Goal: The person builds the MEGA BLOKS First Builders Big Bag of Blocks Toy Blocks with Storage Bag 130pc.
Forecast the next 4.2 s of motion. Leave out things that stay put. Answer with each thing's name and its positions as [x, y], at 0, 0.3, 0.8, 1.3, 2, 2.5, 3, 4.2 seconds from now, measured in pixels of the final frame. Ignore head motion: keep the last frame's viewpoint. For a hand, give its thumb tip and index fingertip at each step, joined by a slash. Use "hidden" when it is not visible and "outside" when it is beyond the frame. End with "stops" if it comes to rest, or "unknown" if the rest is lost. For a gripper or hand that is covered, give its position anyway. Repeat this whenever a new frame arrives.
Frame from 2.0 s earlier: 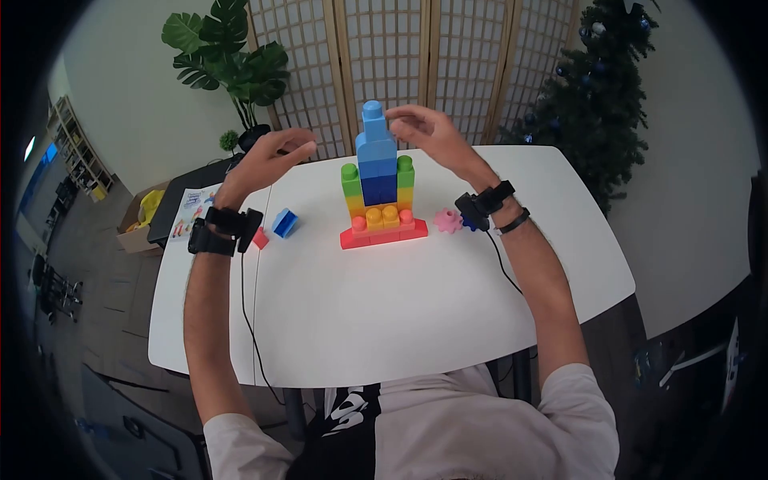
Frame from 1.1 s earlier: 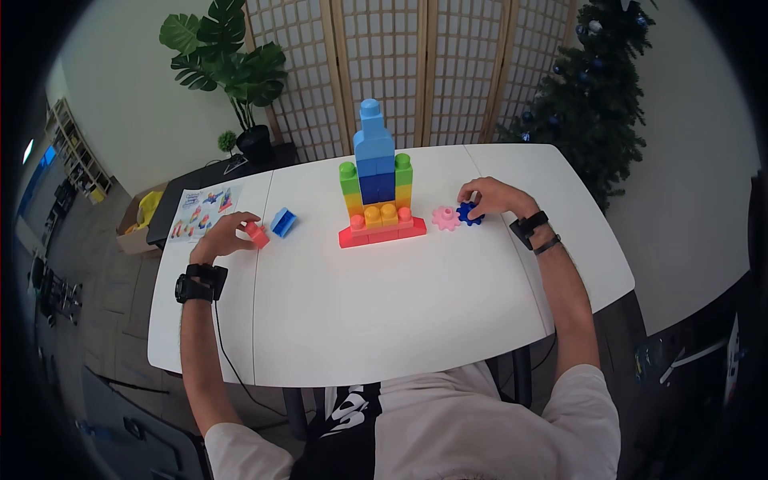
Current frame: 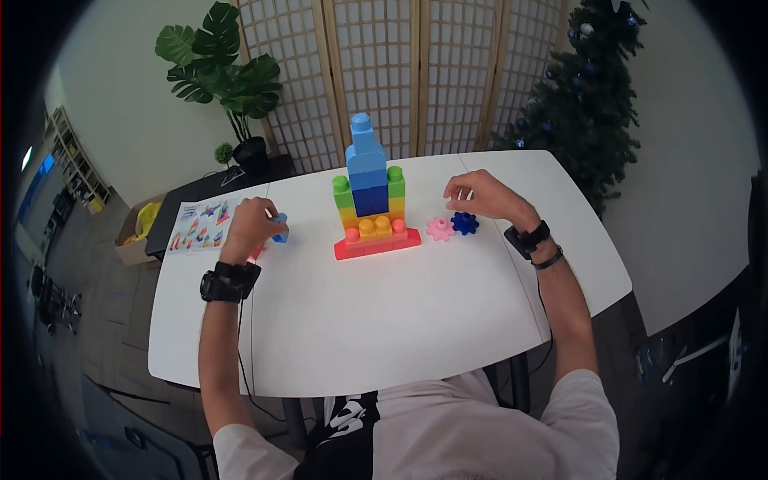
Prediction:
light blue block with axle peg: [280, 228] [319, 221] [355, 220] [354, 225] [358, 224] [358, 224] [360, 218] [360, 218]
red block with axle peg: [257, 252] [257, 252] [257, 252] [257, 252] [257, 252] [257, 252] [259, 241] [380, 219]
left hand: [282, 224]/[272, 217] [305, 228]/[306, 207] [347, 228]/[344, 207] [348, 231]/[345, 215] [347, 225]/[345, 218] [270, 221]/[260, 208] [254, 246]/[244, 236] [360, 229]/[352, 191]
right hand: [449, 204]/[449, 196] [394, 221]/[389, 207] [361, 218]/[363, 206] [365, 223]/[364, 215] [372, 217]/[359, 209] [376, 229]/[361, 210] [433, 185]/[425, 179] [388, 213]/[385, 205]

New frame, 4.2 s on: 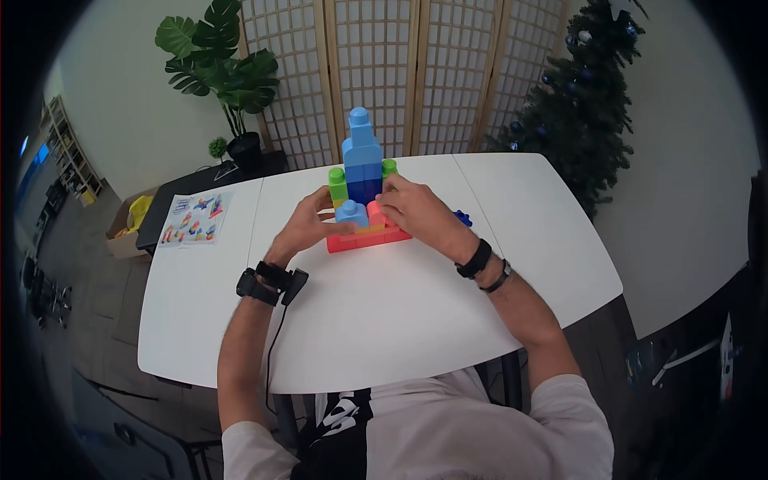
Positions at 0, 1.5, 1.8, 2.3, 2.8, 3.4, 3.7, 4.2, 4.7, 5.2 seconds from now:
red block with axle peg: [377, 214] [380, 189] stops
dark blue gear: [463, 218] [377, 216] stops
pink gear: [442, 223] [442, 223] [442, 223] [434, 225] [418, 206] [394, 195] stops
left hand: [355, 225]/[348, 187] [364, 235]/[356, 207] stops
right hand: [384, 209]/[381, 201] [381, 225]/[388, 213] [378, 227]/[386, 214] [433, 210]/[435, 208] [419, 209]/[420, 200] [397, 199]/[405, 195] [395, 197]/[405, 196] [392, 202]/[402, 198] stops

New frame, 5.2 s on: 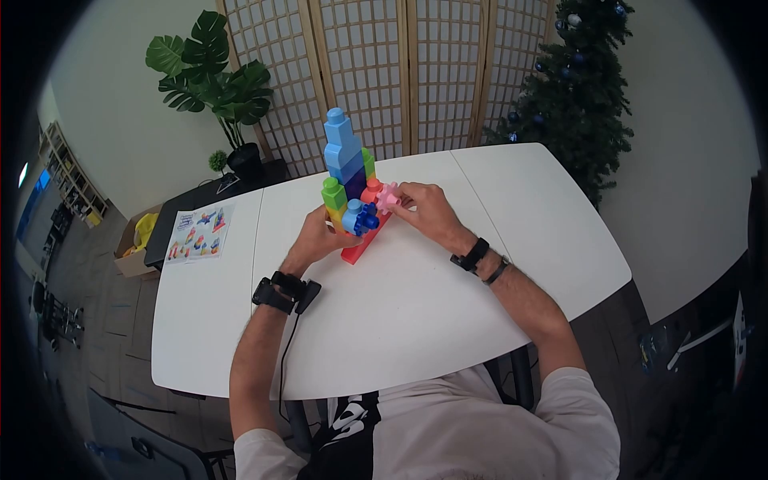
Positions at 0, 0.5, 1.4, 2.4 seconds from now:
right hand: [390, 201]/[395, 196] [393, 199]/[394, 192] [388, 203]/[394, 195] [406, 195]/[415, 197]

